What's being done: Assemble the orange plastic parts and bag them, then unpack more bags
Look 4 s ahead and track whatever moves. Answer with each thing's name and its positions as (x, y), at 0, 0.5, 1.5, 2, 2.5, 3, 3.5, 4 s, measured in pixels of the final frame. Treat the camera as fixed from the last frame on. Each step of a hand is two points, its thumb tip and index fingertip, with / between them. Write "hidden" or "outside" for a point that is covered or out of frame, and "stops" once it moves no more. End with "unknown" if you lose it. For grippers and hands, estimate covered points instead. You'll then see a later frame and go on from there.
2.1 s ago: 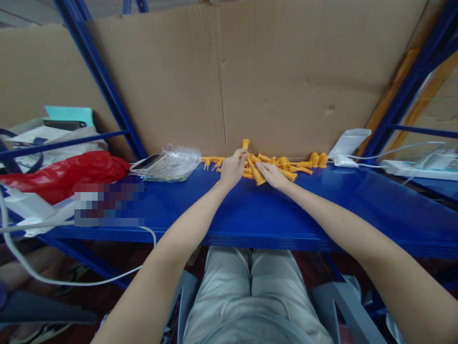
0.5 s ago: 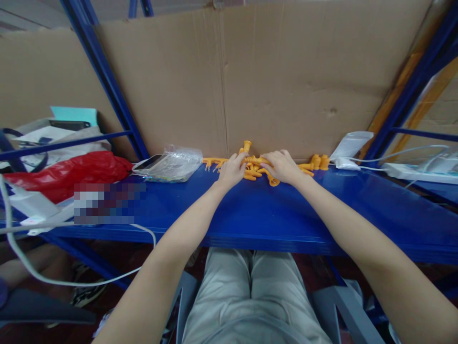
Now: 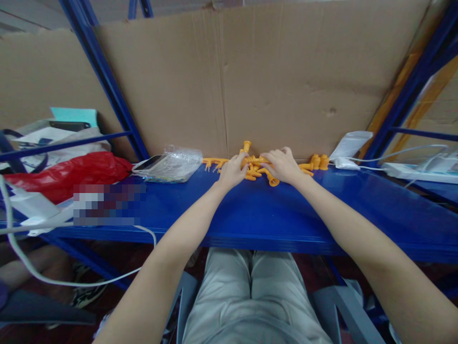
left hand: (246, 164)/(249, 157) (246, 164)/(248, 157) (246, 165)/(244, 158) (247, 166)/(244, 159) (245, 165)/(249, 157) (242, 165)/(251, 166) (246, 162)/(254, 160) (255, 168)/(254, 157)
right hand: (262, 163)/(260, 157) (270, 159)/(267, 156) (321, 167)/(322, 163) unknown

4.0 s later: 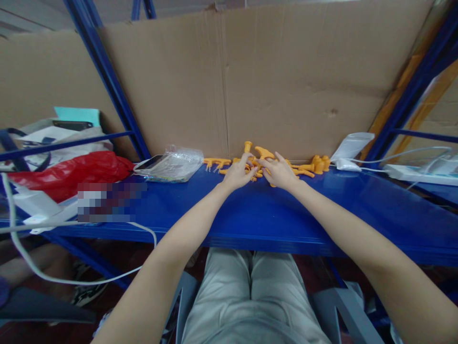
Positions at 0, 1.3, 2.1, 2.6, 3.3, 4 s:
thin orange plastic nozzle: hidden (222, 171) (214, 165) (213, 163) (212, 158) (212, 158)
left hand: (256, 169)/(255, 157) (222, 168)/(225, 164) (211, 168)/(213, 165) (221, 162)/(221, 157) (249, 169)/(254, 161) (247, 167)/(251, 162)
right hand: (263, 168)/(254, 161) (264, 180)/(261, 177) (264, 180)/(261, 177) (271, 179)/(267, 175) (262, 169)/(257, 166) (264, 165)/(263, 160)

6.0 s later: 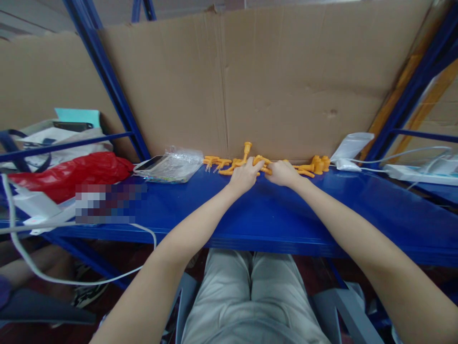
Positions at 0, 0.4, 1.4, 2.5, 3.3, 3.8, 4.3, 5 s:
left hand: (253, 171)/(261, 163) (251, 172)/(256, 168) (249, 181)/(252, 181) (253, 174)/(257, 171) (257, 173)/(259, 171) stops
right hand: (267, 172)/(268, 172) (263, 174)/(264, 174) (263, 175)/(264, 176) (264, 176)/(265, 175) (259, 184)/(260, 187) (260, 178)/(257, 178) (260, 174)/(263, 172) (261, 170)/(266, 172)

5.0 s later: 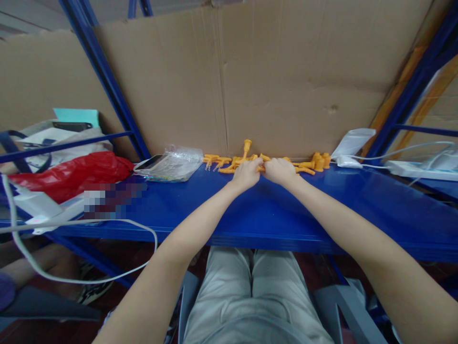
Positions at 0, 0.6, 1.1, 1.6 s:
right hand: (261, 168)/(266, 169) (261, 170)/(264, 171) (260, 181)/(262, 184) (261, 172)/(262, 173)

